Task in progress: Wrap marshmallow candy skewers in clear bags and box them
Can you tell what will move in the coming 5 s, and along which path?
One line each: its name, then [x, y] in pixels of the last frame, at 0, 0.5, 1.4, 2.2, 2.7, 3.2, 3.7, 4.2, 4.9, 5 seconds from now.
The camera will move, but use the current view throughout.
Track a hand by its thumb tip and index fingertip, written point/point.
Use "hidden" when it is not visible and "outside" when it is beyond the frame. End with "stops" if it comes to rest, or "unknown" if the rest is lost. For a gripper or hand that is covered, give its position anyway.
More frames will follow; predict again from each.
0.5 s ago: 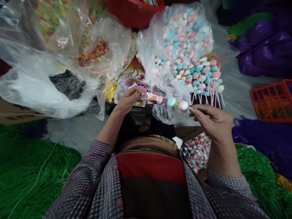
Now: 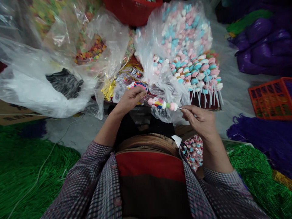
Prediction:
pink-tipped marshmallow skewer: [164, 105] [164, 95] [152, 93] [146, 90] [141, 85] [140, 88] [140, 84] [146, 75] [138, 83] [138, 79]
clear printed candy bag: [150, 99] [155, 87] [143, 83] [139, 80] [136, 79] [137, 82] [138, 81] [146, 75] [138, 83] [138, 79]
left hand: [149, 93]/[144, 98] [148, 83]/[146, 92] [154, 77]/[157, 86] [155, 77]/[152, 86] [155, 91]/[153, 96] [143, 76]/[147, 83] [153, 87]/[150, 95] [155, 96]/[149, 103] [141, 84]/[149, 87] [148, 85]/[152, 84]
right hand: [180, 109]/[177, 110] [175, 108]/[172, 109] [159, 108]/[156, 111] [155, 106]/[152, 110] [151, 107]/[146, 109] [151, 111]/[147, 114] [148, 109]/[146, 110] [157, 103]/[154, 99] [152, 104]/[147, 96] [152, 105]/[147, 96]

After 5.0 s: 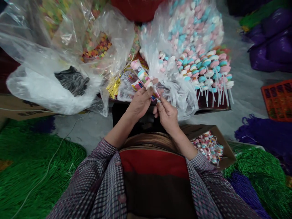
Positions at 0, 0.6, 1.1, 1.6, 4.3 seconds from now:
pink-tipped marshmallow skewer: [143, 76] [151, 83] [168, 87] [141, 74] [141, 75]
clear printed candy bag: [143, 76] [151, 82] [169, 86] [141, 73] [142, 73]
gold twist tie: hidden hidden hidden [131, 87] [140, 89]
left hand: [154, 82]/[158, 82] [160, 101]/[157, 107] [159, 96]/[154, 100] [134, 85]/[136, 92] [139, 83]/[138, 94]
right hand: [157, 102]/[152, 94] [173, 92]/[165, 88] [155, 90]/[156, 84] [135, 79]/[136, 75] [142, 90]/[142, 93]

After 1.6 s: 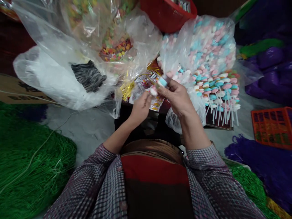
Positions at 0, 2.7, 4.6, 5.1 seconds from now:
gold twist tie: [149, 93] [157, 96] [158, 98] [162, 99]
left hand: [154, 92]/[152, 98] [157, 91]/[153, 100] [157, 91]/[156, 99] [162, 98]/[161, 98]
right hand: [156, 86]/[156, 82] [158, 97]/[157, 100] [158, 97]/[156, 99] [163, 96]/[165, 102]

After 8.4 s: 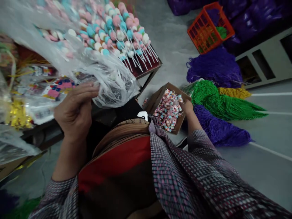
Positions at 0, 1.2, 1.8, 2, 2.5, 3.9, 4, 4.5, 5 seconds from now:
clear printed candy bag: [56, 90] [68, 92] [50, 87] [54, 90] [73, 94] [82, 96] [83, 96] [84, 98] [78, 88]
right hand: [181, 100]/[180, 100] [99, 93]/[97, 92] [45, 92]/[61, 91] [48, 92]/[71, 95] [67, 93]/[78, 90] [77, 81]/[82, 80] [78, 81]/[82, 82] [77, 83]/[81, 86] [111, 32]/[110, 35]

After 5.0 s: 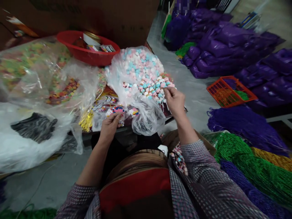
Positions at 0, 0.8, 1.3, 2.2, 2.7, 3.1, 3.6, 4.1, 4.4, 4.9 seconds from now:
clear printed candy bag: [129, 113] [120, 109] [115, 114] [121, 114] [122, 115] [122, 114] [122, 115] [121, 113] [115, 112] [110, 116]
white-tipped marshmallow skewer: hidden hidden hidden hidden hidden hidden hidden [144, 85] [151, 88] [141, 102]
left hand: [122, 115]/[122, 114] [113, 113]/[114, 113] [111, 114]/[112, 115] [114, 116]/[116, 117] [114, 116]/[117, 118] [114, 116]/[117, 118] [114, 116]/[118, 118] [113, 116]/[116, 117] [108, 115]/[111, 115] [104, 117]/[107, 117]
right hand: [161, 90]/[159, 90] [166, 97]/[164, 97] [165, 98]/[164, 98] [155, 82]/[154, 85] [152, 82]/[153, 86] [146, 80]/[148, 82] unknown

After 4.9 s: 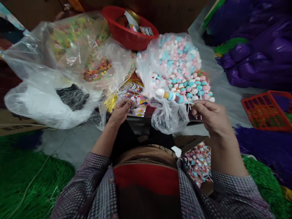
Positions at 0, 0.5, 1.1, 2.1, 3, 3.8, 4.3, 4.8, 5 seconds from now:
clear printed candy bag: [136, 102] [140, 103] [148, 105] [149, 107] [140, 107] [144, 110] [146, 107] [151, 93] [152, 91]
white-tipped marshmallow skewer: [171, 96] [167, 105] [166, 78] [180, 67] [164, 108] [162, 112] [158, 111] [162, 104] [163, 104]
left hand: [131, 102]/[131, 103] [134, 104]/[133, 104] [141, 108]/[140, 108] [142, 107]/[140, 106] [134, 106]/[132, 104] [139, 109]/[138, 107] [143, 102]/[143, 99] [150, 93]/[150, 86] [159, 86]/[157, 82]
right hand: [191, 104]/[192, 106] [192, 109]/[191, 110] [182, 98]/[180, 103] [169, 104]/[167, 108] [191, 117]/[189, 122] [186, 118]/[185, 121] [181, 121]/[177, 122] [177, 119]/[173, 123] [176, 120]/[172, 123]

